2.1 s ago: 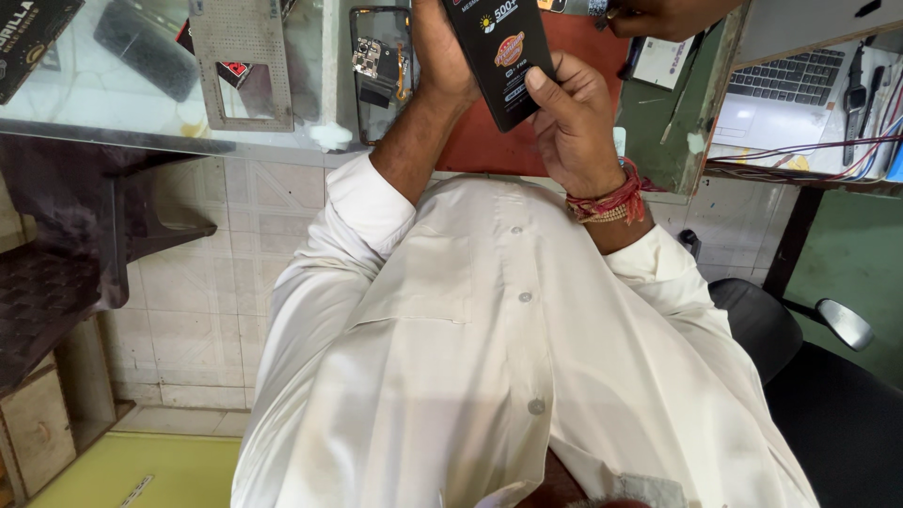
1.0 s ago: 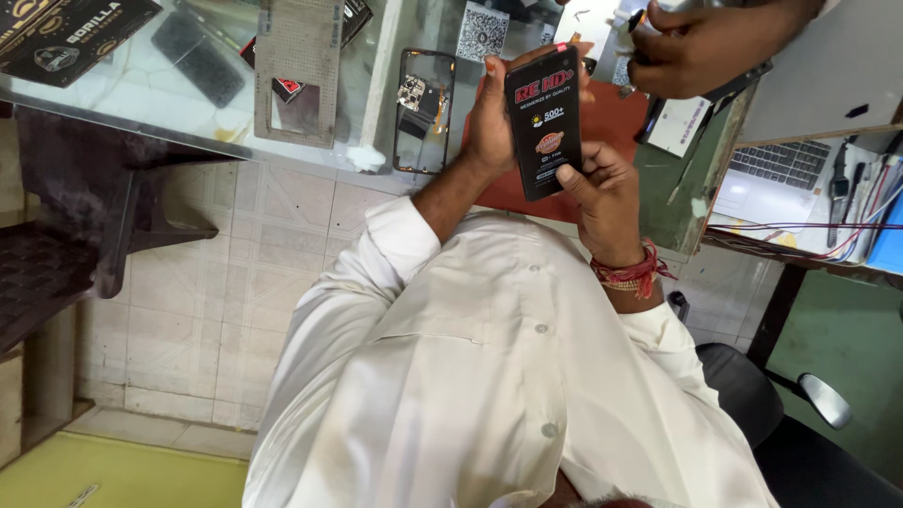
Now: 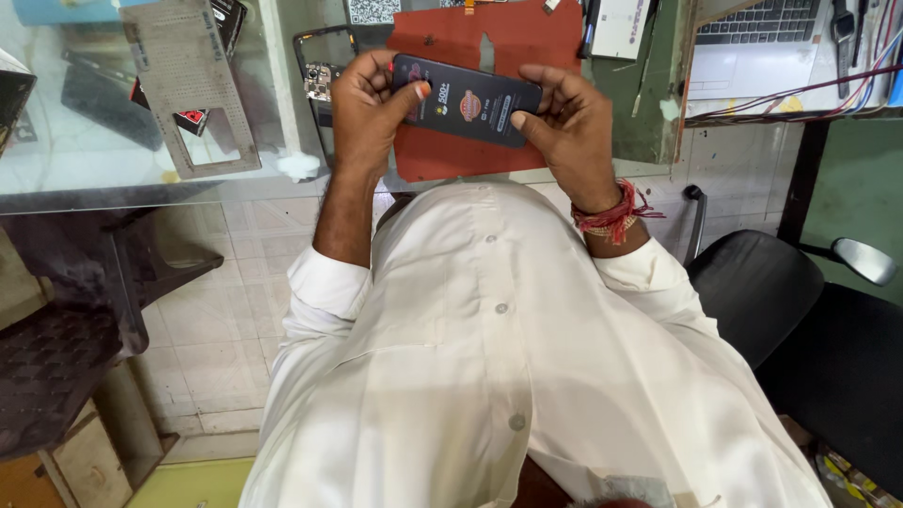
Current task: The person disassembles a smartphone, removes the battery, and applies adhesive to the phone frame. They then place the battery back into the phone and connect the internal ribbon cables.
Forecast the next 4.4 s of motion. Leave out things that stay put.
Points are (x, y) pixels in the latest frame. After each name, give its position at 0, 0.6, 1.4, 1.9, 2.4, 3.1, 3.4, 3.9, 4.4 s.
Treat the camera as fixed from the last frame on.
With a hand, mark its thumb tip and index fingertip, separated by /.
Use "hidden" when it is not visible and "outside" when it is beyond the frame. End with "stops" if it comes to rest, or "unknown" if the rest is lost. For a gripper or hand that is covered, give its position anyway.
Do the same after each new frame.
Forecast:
opened smartphone with black screen and orange ribbon cable: (467, 102) (476, 92) (476, 107) (467, 116) (444, 124) (446, 122) (444, 123) stops
left hand: (425, 86)/(413, 60) (432, 95)/(419, 53) (436, 128)/(445, 103) (437, 162)/(422, 123) (422, 155)/(408, 123) (427, 135)/(414, 95) (426, 127)/(409, 93) (408, 151)/(399, 118) (412, 149)/(404, 119)
right hand: (516, 117)/(523, 74) (524, 97)/(538, 83) (511, 144)/(531, 103) (498, 140)/(500, 118) (451, 137)/(443, 125) (443, 143)/(441, 132) (437, 142)/(434, 137) (447, 146)/(419, 136) (446, 147)/(425, 134)

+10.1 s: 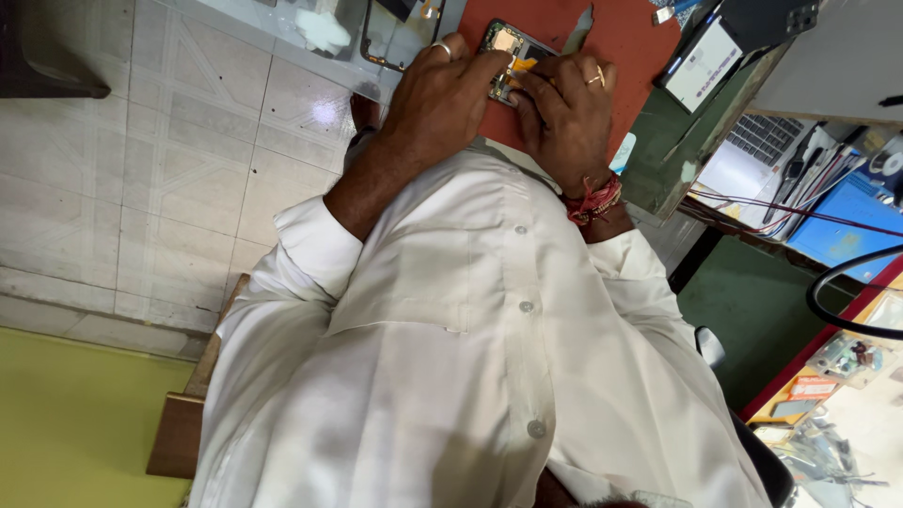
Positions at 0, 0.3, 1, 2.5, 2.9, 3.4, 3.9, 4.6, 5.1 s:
left hand: (484, 82)/(503, 59) (495, 82)/(517, 56) (500, 83)/(520, 47) (481, 65)/(500, 33) (482, 65)/(499, 33) (481, 69)/(501, 38) (481, 67)/(499, 40) (481, 70)/(501, 41) (481, 74)/(500, 48)
right hand: (511, 93)/(520, 75) (519, 98)/(528, 79) (520, 96)/(530, 86) (511, 99)/(502, 78) (511, 97)/(503, 78) (519, 101)/(507, 79) (519, 99)/(507, 75) (521, 98)/(508, 76) (519, 100)/(510, 83)

